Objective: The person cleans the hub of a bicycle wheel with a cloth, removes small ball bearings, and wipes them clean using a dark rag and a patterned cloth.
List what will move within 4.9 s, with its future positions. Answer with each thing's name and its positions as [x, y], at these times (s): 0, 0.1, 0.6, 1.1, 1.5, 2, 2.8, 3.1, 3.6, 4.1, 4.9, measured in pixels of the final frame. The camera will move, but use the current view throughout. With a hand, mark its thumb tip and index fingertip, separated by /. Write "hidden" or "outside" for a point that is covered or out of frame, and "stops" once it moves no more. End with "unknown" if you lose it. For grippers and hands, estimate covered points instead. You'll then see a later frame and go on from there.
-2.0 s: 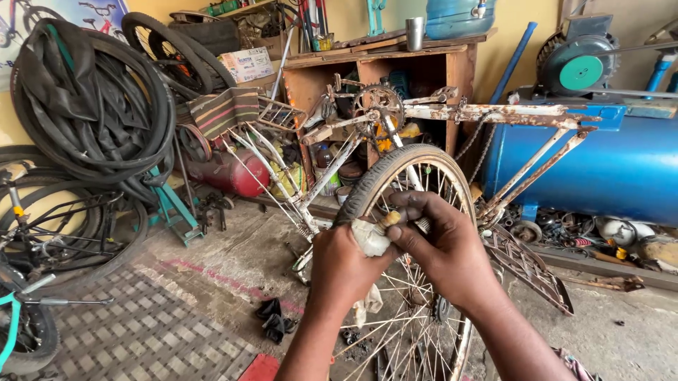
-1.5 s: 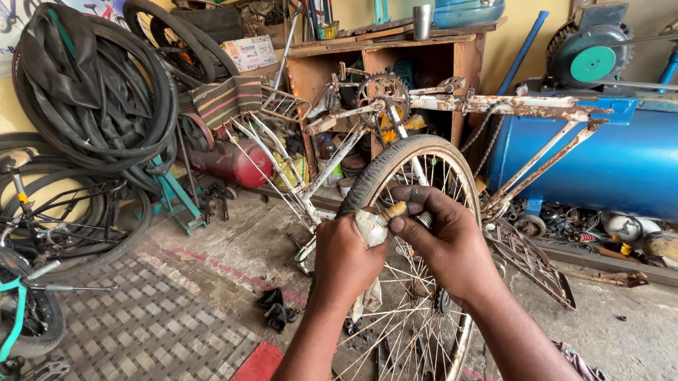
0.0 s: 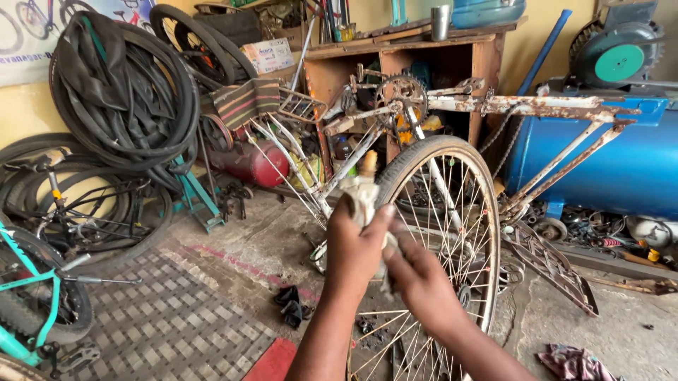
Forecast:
crumpled white grease pouch with yellow nozzle: [367, 210] [357, 209] [367, 205] [362, 198] [344, 199] [355, 198] [352, 201] [398, 228] [408, 235] [408, 239] [398, 232]
left hand: [388, 204]/[379, 193] [374, 203]/[368, 195] [395, 206]/[391, 203] [386, 201]/[397, 209] [371, 199]/[369, 191] [387, 204]/[387, 208] [387, 206]/[375, 192] [420, 239]/[405, 218] [414, 247]/[404, 228] [427, 252]/[413, 231] [414, 237]/[400, 215]
right hand: [384, 251]/[380, 228] [377, 264]/[374, 245] [392, 262]/[387, 252] [392, 241]/[393, 240] [381, 263]/[393, 258] [388, 240]/[398, 235] [389, 247]/[398, 234] [437, 228]/[437, 210] [426, 228]/[427, 201] [424, 231]/[434, 204] [416, 229]/[423, 194]

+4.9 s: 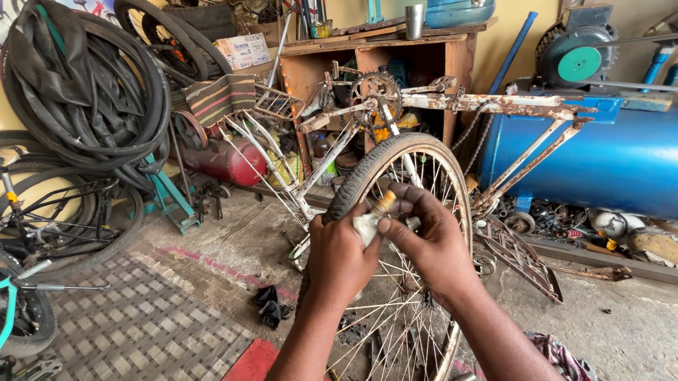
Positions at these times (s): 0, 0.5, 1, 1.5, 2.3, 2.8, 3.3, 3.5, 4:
crumpled white grease pouch with yellow nozzle: [367, 229] [333, 207] [332, 217] [351, 230] [347, 228] [319, 230] [304, 230] stops
left hand: [383, 233]/[370, 212] [347, 193]/[365, 195] [362, 207]/[369, 213] [369, 220]/[367, 210] [367, 220]/[347, 205] [339, 223]/[324, 210] [328, 224]/[314, 215] [326, 223]/[312, 212] [323, 227]/[310, 216]
right hand: [382, 225]/[390, 190] [350, 246]/[348, 232] [366, 247]/[361, 243] [368, 223]/[374, 184] [406, 231]/[400, 212] [446, 321]/[444, 303] [424, 325]/[428, 296] [423, 333]/[427, 296] [427, 331]/[424, 298]

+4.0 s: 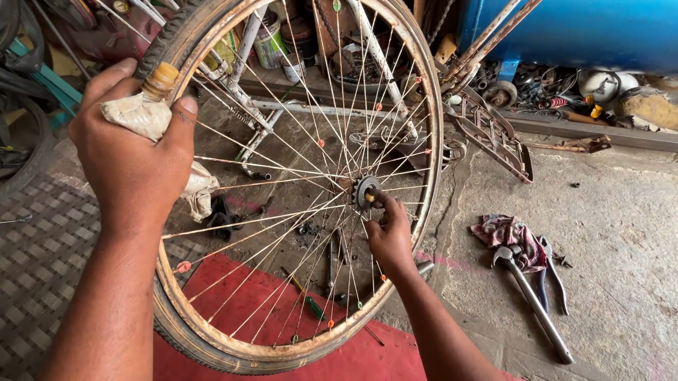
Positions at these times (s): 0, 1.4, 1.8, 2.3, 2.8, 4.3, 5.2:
spoked bicycle wheel with black tire: [314, 182] [314, 183] [313, 185] [311, 185] [302, 190] [322, 163] [322, 165]
crumpled white grease pouch with yellow nozzle: [145, 119] [141, 120] [141, 121] [132, 121] outside [118, 104] [128, 98]
left hand: [184, 108]/[158, 93] [187, 106]/[152, 85] [186, 107]/[156, 88] [179, 101]/[138, 74] [35, 194]/[15, 166] [166, 92]/[156, 92] [174, 83]/[162, 69]
right hand: [375, 228]/[372, 191] [382, 237]/[373, 188] [388, 231]/[373, 194] [380, 216]/[375, 188] [390, 169]/[403, 183] [366, 237]/[374, 184] [401, 205]/[366, 190]

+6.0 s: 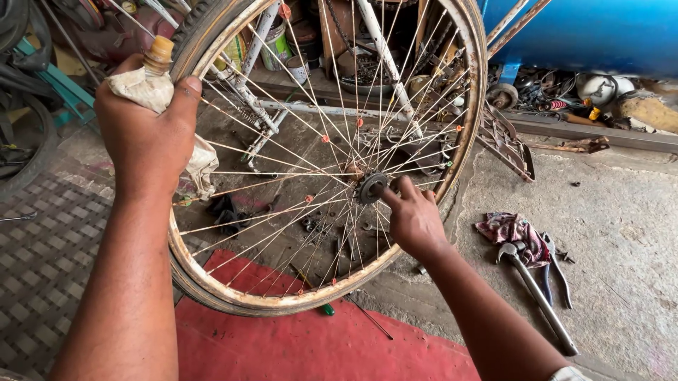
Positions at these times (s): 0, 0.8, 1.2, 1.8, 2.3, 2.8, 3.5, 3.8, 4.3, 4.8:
crumpled white grease pouch with yellow nozzle: [148, 95] [133, 96] [144, 97] [138, 104] [140, 102] [139, 106] [113, 118] [115, 114] [129, 111] [165, 114]
left hand: [194, 80]/[184, 67] [175, 84]/[163, 79] [188, 84]/[179, 81] [183, 86]/[176, 79] [187, 88]/[178, 88] [187, 93]/[176, 90] [165, 97]/[144, 80] [167, 96]/[149, 82] [178, 98]/[166, 99] [202, 97]/[183, 90]
right hand: [401, 201]/[378, 186] [378, 209]/[377, 191] [363, 223]/[377, 187] [394, 225]/[374, 196] [370, 221]/[369, 193] [383, 207]/[377, 196] [358, 218]/[365, 193] [374, 232]/[371, 212] [367, 239]/[375, 204] [406, 193]/[404, 200]

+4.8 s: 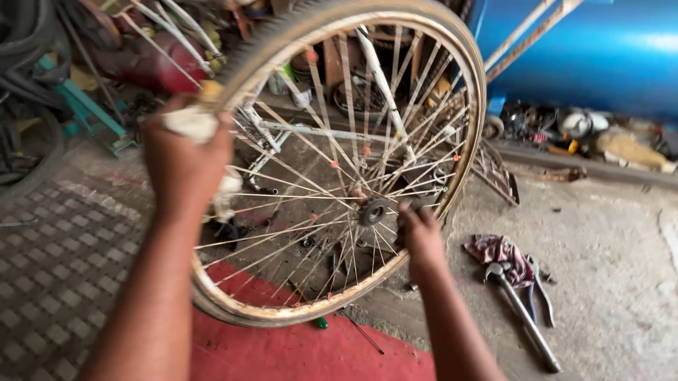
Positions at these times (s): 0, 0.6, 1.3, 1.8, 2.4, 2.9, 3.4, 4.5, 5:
spoked bicycle wheel with black tire: [341, 180] [326, 224] [357, 247] [382, 199] [390, 186] [404, 191] [399, 194] [331, 172] [333, 174]
crumpled white grease pouch with yellow nozzle: [195, 127] [224, 198] [222, 148] [327, 46] outside outside outside [261, 17] [265, 21]
left hand: [227, 114]/[211, 108] [274, 210]/[284, 177] [261, 149]/[248, 115] [352, 54]/outside outside outside outside [280, 12]/[257, 12] [284, 14]/[257, 9]
right hand: [401, 203]/[399, 210] [342, 40]/outside [355, 120]/outside [484, 43]/outside outside outside outside [364, 257]/[381, 212] [349, 249]/[383, 207]

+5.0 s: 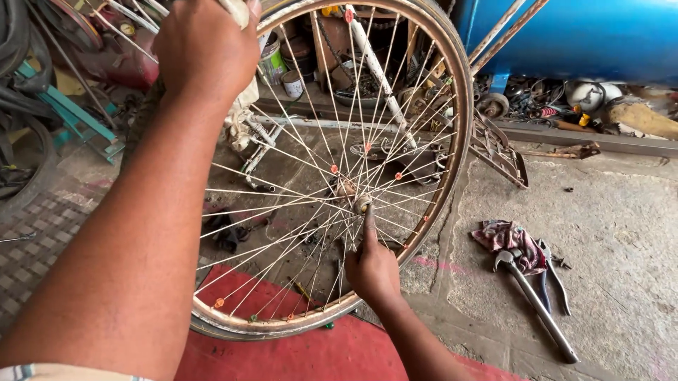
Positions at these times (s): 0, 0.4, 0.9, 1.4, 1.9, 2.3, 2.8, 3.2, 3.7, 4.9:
spoked bicycle wheel with black tire: [322, 176] [325, 176] [317, 178] [326, 179] [327, 184] [338, 186] [357, 188] [369, 192] [369, 195] [343, 163]
crumpled white grease pouch with yellow nozzle: [236, 17] [236, 15] [234, 20] [255, 35] [268, 45] [277, 44] [309, 37] [324, 20] [330, 26] [252, 15]
left hand: [256, 8]/[227, 5] [252, 12]/[227, 8] [254, 10]/[223, 9] [279, 27]/outside [287, 52]/[264, 28] [298, 61]/[260, 29] [305, 64]/[280, 6] [310, 48]/[304, 23] [340, 50]/[310, 16] [269, 14]/outside
right hand: [346, 249]/[379, 205] [367, 242]/[373, 214] [368, 245]/[366, 213] [380, 135]/[376, 121] [260, 37]/outside [260, 61]/outside [295, 26]/outside [311, 11]/outside outside [377, 231]/[378, 223]

